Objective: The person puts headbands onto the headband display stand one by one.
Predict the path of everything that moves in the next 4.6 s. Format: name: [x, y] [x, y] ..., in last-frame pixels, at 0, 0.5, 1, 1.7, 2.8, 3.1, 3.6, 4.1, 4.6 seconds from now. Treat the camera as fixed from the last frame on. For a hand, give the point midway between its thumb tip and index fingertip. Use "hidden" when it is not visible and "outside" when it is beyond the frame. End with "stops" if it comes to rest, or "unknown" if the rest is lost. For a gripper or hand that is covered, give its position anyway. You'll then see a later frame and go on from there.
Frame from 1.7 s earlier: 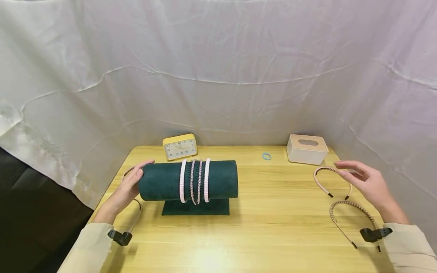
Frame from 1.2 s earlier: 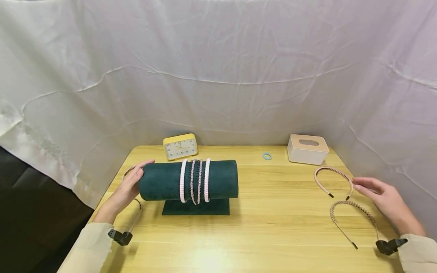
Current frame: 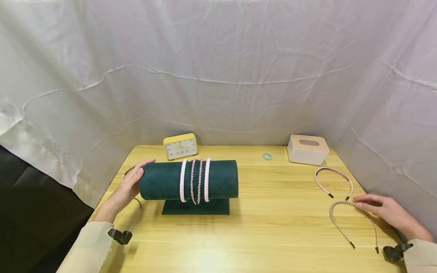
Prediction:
thin twisted pink headband: [349, 203] [347, 204] [346, 202] [346, 199] [348, 204] [349, 203] [349, 202] [349, 194] [331, 182]
right hand: [356, 201] [355, 205] [354, 208] [353, 200] [349, 204] [350, 204] [351, 205] [349, 193] [331, 180]

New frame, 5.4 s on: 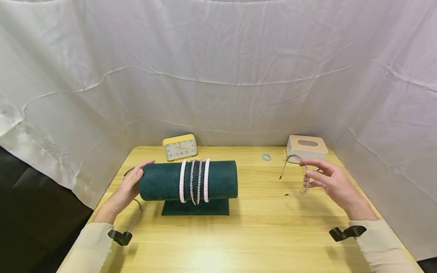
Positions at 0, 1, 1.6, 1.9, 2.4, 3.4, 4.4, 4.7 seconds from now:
thin twisted pink headband: [305, 171] [262, 170] [238, 174] [236, 174] [233, 178] [223, 180] [214, 181] [215, 181]
right hand: [305, 167] [261, 166] [237, 168] [234, 169] [232, 171] [223, 173] [215, 173] [222, 169]

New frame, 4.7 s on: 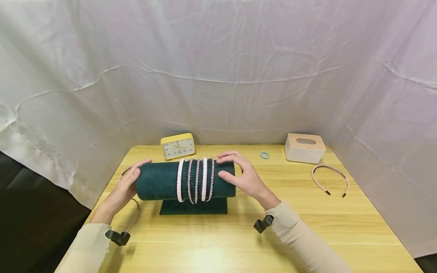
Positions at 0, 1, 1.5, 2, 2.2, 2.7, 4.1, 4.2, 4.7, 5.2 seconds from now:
pale pink toothed headband: [329, 167] [329, 167] [329, 167] [329, 167] [329, 167] [325, 168] [324, 173] stops
right hand: [220, 168] [302, 152] [322, 159] [323, 169] [321, 173] [314, 178] [336, 172] [337, 174] [336, 181] [334, 182]

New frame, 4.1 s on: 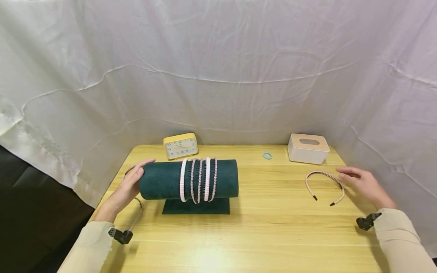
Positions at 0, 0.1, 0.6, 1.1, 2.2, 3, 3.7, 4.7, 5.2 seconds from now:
pale pink toothed headband: [328, 174] [328, 174] [328, 175] [328, 176] [328, 175] [330, 178] [332, 183] [336, 183] [338, 185]
right hand: [339, 173] [341, 175] [340, 182] [338, 183] [334, 182] [334, 182] [335, 187] stops

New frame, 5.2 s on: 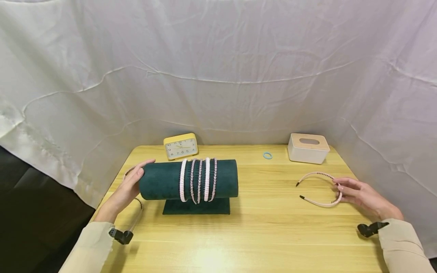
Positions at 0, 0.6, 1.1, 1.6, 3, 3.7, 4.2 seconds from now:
pale pink toothed headband: [338, 184] [338, 185] [333, 178] [321, 171] [260, 174] [239, 176] [233, 178]
right hand: [337, 186] [337, 185] [332, 173] [319, 165] [257, 166] [236, 164] [229, 169]

